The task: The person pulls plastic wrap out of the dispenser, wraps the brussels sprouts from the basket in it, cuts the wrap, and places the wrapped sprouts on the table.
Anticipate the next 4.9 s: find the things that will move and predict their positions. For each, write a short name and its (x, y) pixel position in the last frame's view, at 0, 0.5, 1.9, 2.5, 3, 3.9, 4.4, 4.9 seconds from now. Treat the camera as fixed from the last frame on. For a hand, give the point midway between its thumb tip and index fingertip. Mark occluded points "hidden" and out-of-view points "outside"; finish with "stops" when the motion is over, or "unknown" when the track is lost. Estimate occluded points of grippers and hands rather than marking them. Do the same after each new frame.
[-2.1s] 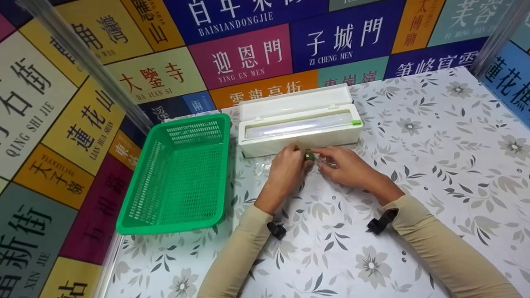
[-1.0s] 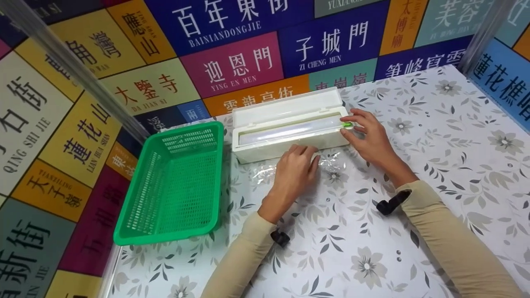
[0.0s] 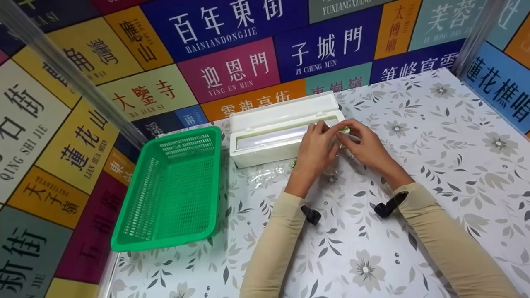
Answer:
left hand: (346, 129) (344, 128) (342, 125) (342, 125) (340, 125) (331, 126) (327, 128) (321, 130)

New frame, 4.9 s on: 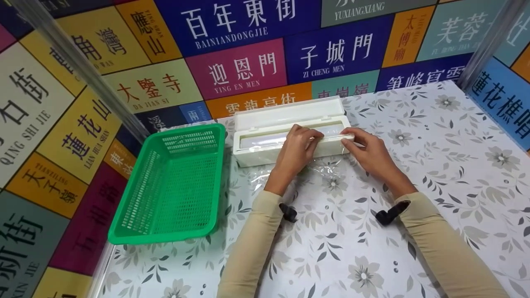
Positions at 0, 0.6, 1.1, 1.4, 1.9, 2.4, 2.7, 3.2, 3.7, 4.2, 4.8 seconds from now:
left hand: (326, 134) (316, 136) (304, 137) (301, 137) (295, 138) (280, 140) (277, 141) (275, 141) (271, 143) (261, 144) (253, 143)

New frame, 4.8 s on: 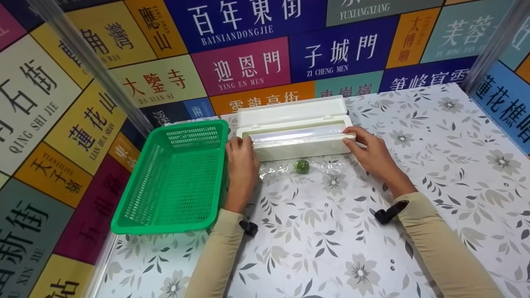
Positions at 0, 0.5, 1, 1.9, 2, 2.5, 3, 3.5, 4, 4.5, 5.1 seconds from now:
left hand: (255, 140) (252, 143) (249, 143) (259, 145) (264, 145) (260, 148) (261, 155) (262, 161) (260, 165) (259, 167) (259, 174)
right hand: (348, 133) (348, 132) (348, 133) (348, 132) (348, 132) (349, 130) (349, 135) (352, 144) (355, 154) (353, 165) (352, 172)

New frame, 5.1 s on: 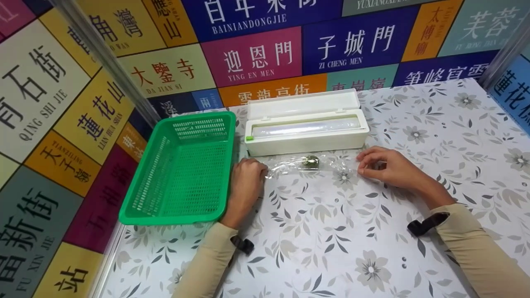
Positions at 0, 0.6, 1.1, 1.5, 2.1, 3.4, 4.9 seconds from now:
green brussels sprout: (311, 162) (311, 162) (311, 162) (311, 162) (311, 165) (313, 180) (308, 188)
clear plastic wrap sheet: (312, 165) (313, 163) (314, 162) (317, 161) (316, 165) (318, 189) (306, 174)
left hand: (269, 167) (270, 165) (273, 156) (303, 156) (313, 158) (317, 177) (313, 186)
right hand: (364, 168) (363, 166) (365, 155) (341, 155) (323, 162) (326, 177) (321, 194)

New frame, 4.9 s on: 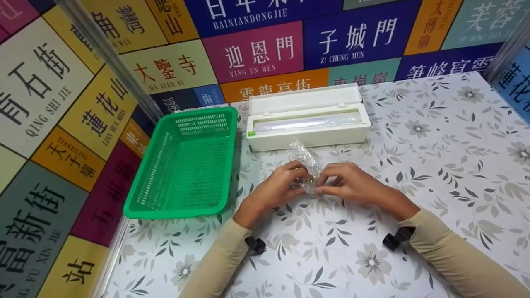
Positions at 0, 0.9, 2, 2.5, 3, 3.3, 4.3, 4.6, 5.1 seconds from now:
green brussels sprout: (309, 182) (313, 188) stops
clear plastic wrap sheet: (307, 168) (308, 169) (311, 172) (311, 175) (311, 175) (313, 173) (315, 175) (312, 175) (318, 176)

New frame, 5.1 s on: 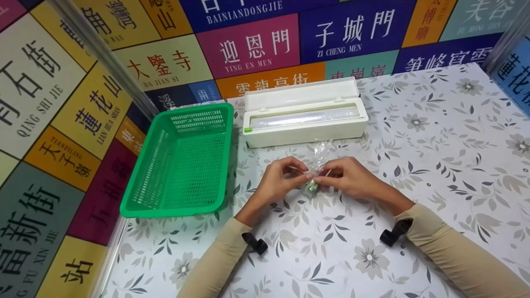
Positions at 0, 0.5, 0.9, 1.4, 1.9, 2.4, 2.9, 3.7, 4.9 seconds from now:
left hand: (315, 172) (315, 175) (313, 173) (313, 182) (313, 178) (315, 173) (314, 171) (312, 169) (319, 175)

